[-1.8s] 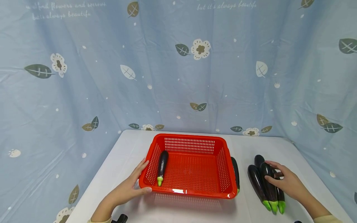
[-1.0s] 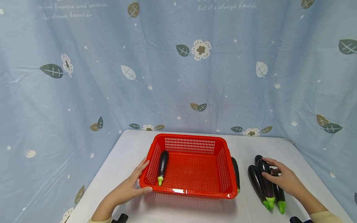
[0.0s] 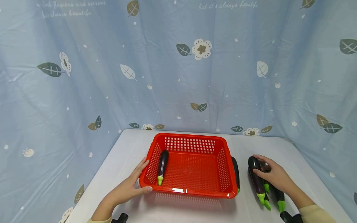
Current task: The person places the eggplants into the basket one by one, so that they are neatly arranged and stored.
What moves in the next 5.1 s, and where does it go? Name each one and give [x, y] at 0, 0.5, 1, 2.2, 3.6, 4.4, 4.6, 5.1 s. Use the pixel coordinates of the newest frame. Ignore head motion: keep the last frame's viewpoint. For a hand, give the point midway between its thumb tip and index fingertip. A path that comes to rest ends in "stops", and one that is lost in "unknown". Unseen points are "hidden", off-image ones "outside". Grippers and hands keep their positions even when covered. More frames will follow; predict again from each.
dark purple eggplant with green stem: [257, 178] [253, 176] [251, 175] [245, 168] [235, 162] [232, 160] [230, 160] [225, 159]
right hand: [253, 165] [250, 162] [247, 161] [241, 153] [231, 147] [228, 145] [226, 144] [222, 144]

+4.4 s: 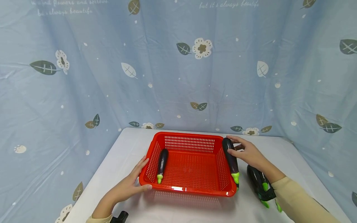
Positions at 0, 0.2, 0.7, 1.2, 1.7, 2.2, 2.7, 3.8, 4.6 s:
dark purple eggplant with green stem: [231, 159] [229, 159] [225, 158] [219, 159] [216, 158] [212, 157] [207, 155] [199, 158] [192, 159]
right hand: [227, 144] [225, 144] [221, 143] [216, 144] [212, 144] [208, 142] [204, 142] [194, 146] [188, 147]

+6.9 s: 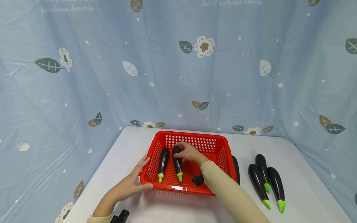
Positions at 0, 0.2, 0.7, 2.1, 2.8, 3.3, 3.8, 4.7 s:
right hand: [173, 152] [172, 154] [171, 154] [174, 152] [177, 152] [181, 151] [183, 151] [193, 147]

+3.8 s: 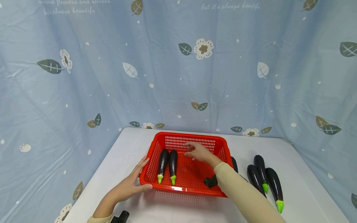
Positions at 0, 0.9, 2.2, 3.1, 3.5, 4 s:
right hand: [182, 152] [192, 147] [205, 144] [217, 143] [220, 143] [225, 144]

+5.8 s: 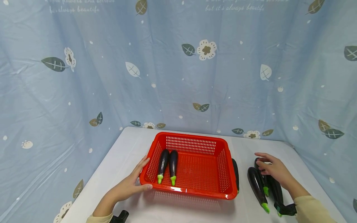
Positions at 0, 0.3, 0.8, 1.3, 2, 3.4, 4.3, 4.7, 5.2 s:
right hand: [257, 160] [260, 161] [267, 163] [271, 168] [271, 175] [273, 178] [275, 175] [274, 171] [273, 169]

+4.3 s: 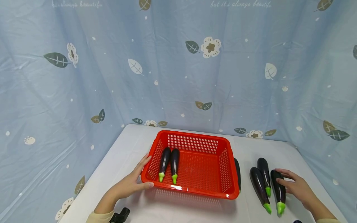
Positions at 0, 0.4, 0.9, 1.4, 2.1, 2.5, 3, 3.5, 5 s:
dark purple eggplant with green stem: [279, 191] [278, 187] [277, 186] [272, 183] [265, 178] [262, 176] [258, 174] [255, 172] [244, 164]
right hand: [277, 176] [277, 172] [276, 169] [271, 167] [263, 164] [260, 162] [256, 160] [253, 158] [242, 148]

